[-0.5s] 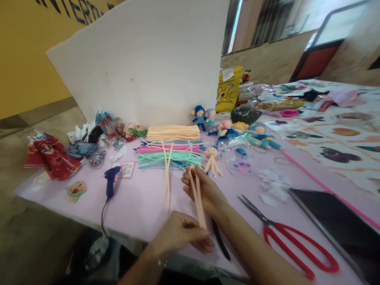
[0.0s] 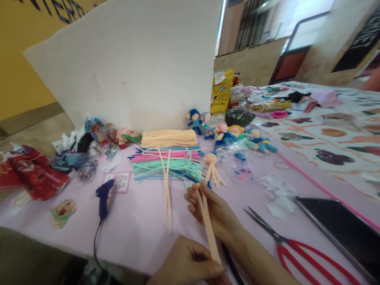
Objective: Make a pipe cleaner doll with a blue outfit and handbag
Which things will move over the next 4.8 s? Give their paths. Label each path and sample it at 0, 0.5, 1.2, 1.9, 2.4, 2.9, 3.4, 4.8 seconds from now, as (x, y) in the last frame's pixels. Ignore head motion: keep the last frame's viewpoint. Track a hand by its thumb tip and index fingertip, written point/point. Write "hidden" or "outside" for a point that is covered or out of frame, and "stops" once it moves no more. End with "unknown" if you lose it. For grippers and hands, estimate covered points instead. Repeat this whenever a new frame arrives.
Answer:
peach pipe cleaner: (207, 222) (209, 221) (212, 233) (200, 225) (180, 229) (173, 233) (170, 242) (158, 243)
left hand: (224, 261)/(226, 278) (224, 261)/(226, 278) (228, 277)/(225, 282) (218, 264)/(217, 278) (195, 266)/(194, 280) (173, 267)/outside (162, 219)/(161, 220) (153, 210)/(150, 219)
right hand: (199, 180)/(196, 190) (197, 180)/(199, 191) (199, 183)/(204, 191) (204, 181)/(187, 183) (173, 202)/(178, 206) (171, 206)/(176, 211) (163, 220)/(168, 227) (168, 202)/(169, 204)

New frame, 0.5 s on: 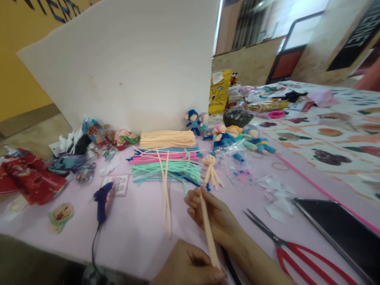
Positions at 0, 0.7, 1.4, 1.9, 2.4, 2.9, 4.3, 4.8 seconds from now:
peach pipe cleaner: (208, 226) (211, 239) (199, 231) (179, 235) (171, 239) (168, 249) (157, 249) (155, 256)
left hand: (223, 268)/(225, 284) (227, 284)/outside (218, 272)/outside (194, 274)/outside (172, 275)/outside (160, 225)/(160, 225) (151, 215)/(148, 224) (151, 217)/(148, 224)
right hand: (196, 184)/(198, 196) (197, 187)/(202, 195) (203, 187)/(185, 188) (171, 208)/(177, 212) (170, 212)/(175, 217) (161, 226)/(166, 232) (167, 206)/(167, 208) (164, 192)/(166, 199)

